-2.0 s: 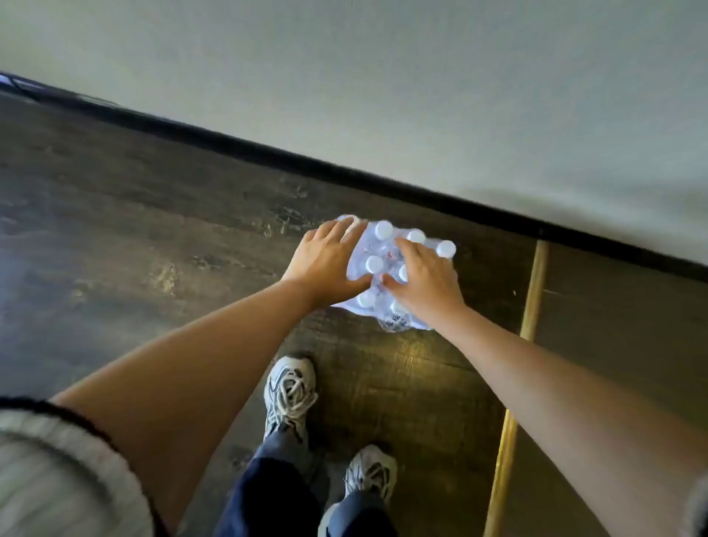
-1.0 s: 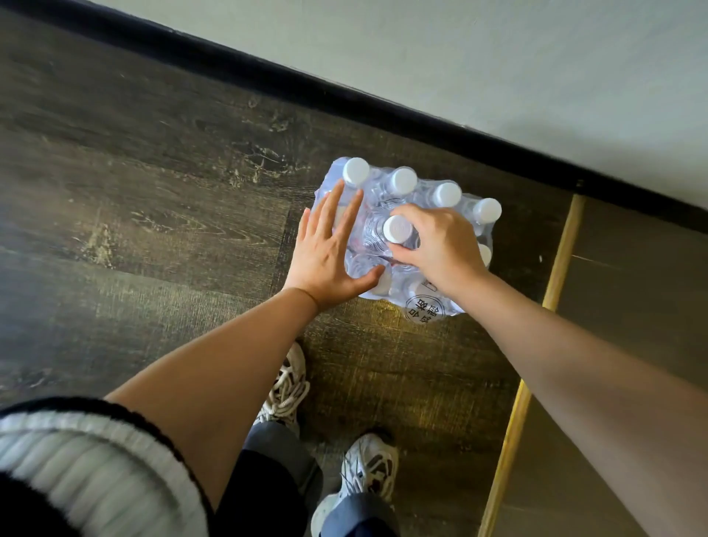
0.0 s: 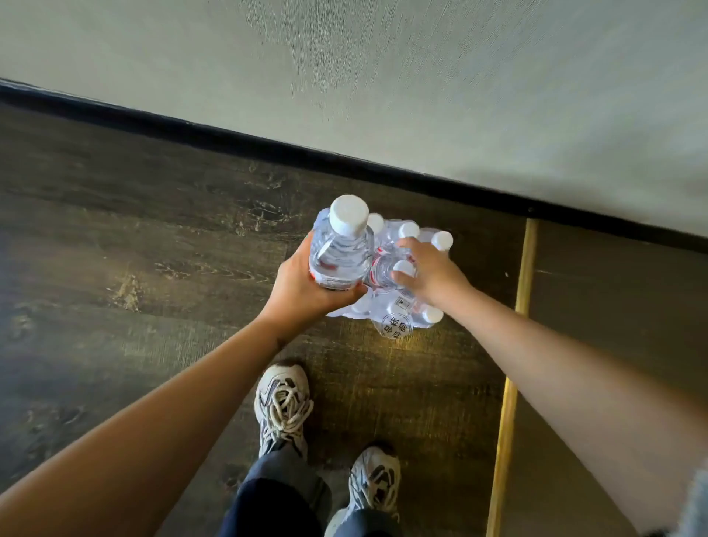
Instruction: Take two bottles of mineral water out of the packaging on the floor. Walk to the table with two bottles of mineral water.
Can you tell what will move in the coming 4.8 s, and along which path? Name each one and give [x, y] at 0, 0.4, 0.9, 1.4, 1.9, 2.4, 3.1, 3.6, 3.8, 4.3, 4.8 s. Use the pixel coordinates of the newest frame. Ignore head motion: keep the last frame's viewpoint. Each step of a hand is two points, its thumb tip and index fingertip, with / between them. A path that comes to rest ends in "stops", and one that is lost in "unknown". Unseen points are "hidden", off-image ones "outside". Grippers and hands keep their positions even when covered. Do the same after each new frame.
clear water bottle with white cap and red-white label: [338, 255] [353, 252] [418, 243] [435, 267] [418, 259] [44, 168] hidden hidden hidden hidden hidden
clear water bottle with white cap and red-white label: [391, 269] [392, 272] [502, 274] [490, 298] [468, 265] [313, 138] hidden hidden hidden hidden hidden
left hand: [365, 291]/[343, 238] [375, 285]/[353, 236] [442, 284]/[416, 230] [462, 304]/[434, 254] [452, 286]/[420, 244] [125, 134]/[100, 124] unknown
right hand: [392, 271]/[399, 246] [399, 270]/[399, 247] [538, 288]/[540, 261] [479, 300]/[501, 262] [438, 313]/[451, 269] [278, 273]/[280, 172] unknown

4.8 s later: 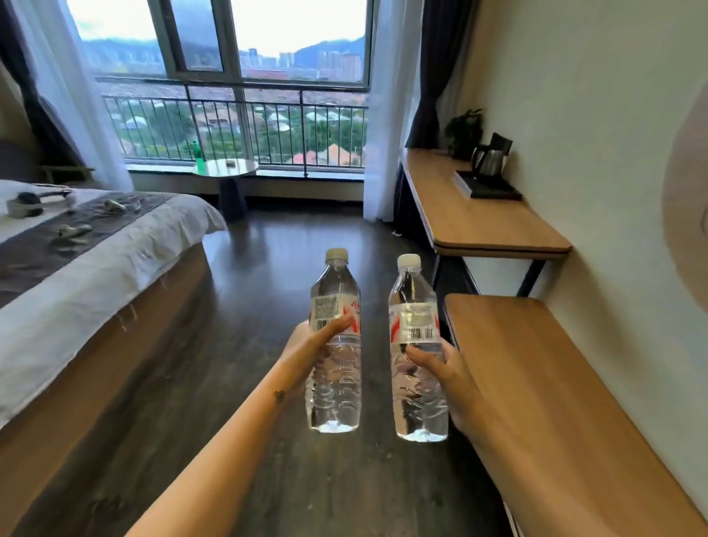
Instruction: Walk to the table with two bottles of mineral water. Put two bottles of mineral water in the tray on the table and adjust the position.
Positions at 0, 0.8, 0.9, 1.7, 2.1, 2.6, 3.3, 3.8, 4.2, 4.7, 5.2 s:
clear water bottle with white cap and red-white label: [334, 344] [348, 169] [351, 163] [445, 149] [475, 156] [504, 167] [511, 174] [505, 163] stops
clear water bottle with white cap and red-white label: [416, 351] [382, 170] [383, 164] [461, 156] [481, 154] [507, 167] [515, 176] [510, 166] stops
left hand: [355, 319]/[350, 324] [357, 155]/[353, 171] [359, 152]/[356, 166] [451, 144]/[452, 151] [482, 153]/[484, 156] [504, 166]/[510, 168] [506, 175]/[518, 175] [514, 156]/[523, 155] [516, 156]/[519, 153] [514, 156]/[521, 156] [520, 155]/[522, 156]
right hand: [403, 355]/[402, 339] [379, 166]/[377, 171] [379, 161]/[379, 165] [457, 154]/[460, 156] [476, 152]/[484, 154] [498, 169]/[511, 167] [506, 177]/[519, 175] [520, 155]/[526, 158] stops

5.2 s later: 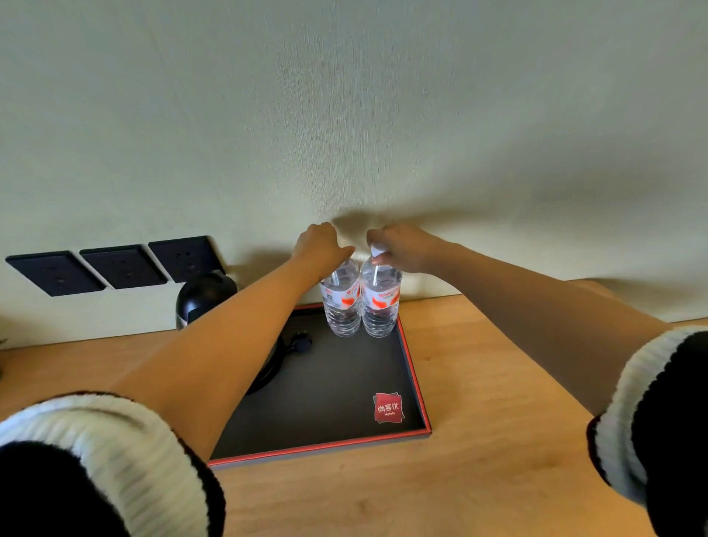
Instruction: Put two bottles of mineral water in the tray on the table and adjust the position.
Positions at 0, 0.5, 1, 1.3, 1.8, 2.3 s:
left hand: [351, 246]/[327, 242] [354, 246]/[334, 235] [352, 253]/[334, 240] [360, 245]/[331, 243] [349, 266]/[344, 245] [349, 263]/[345, 245]
right hand: [374, 259]/[379, 248] [370, 261]/[374, 239] [389, 249]/[377, 244] [395, 255]/[373, 248] [383, 253]/[378, 239] [378, 256]/[379, 239]

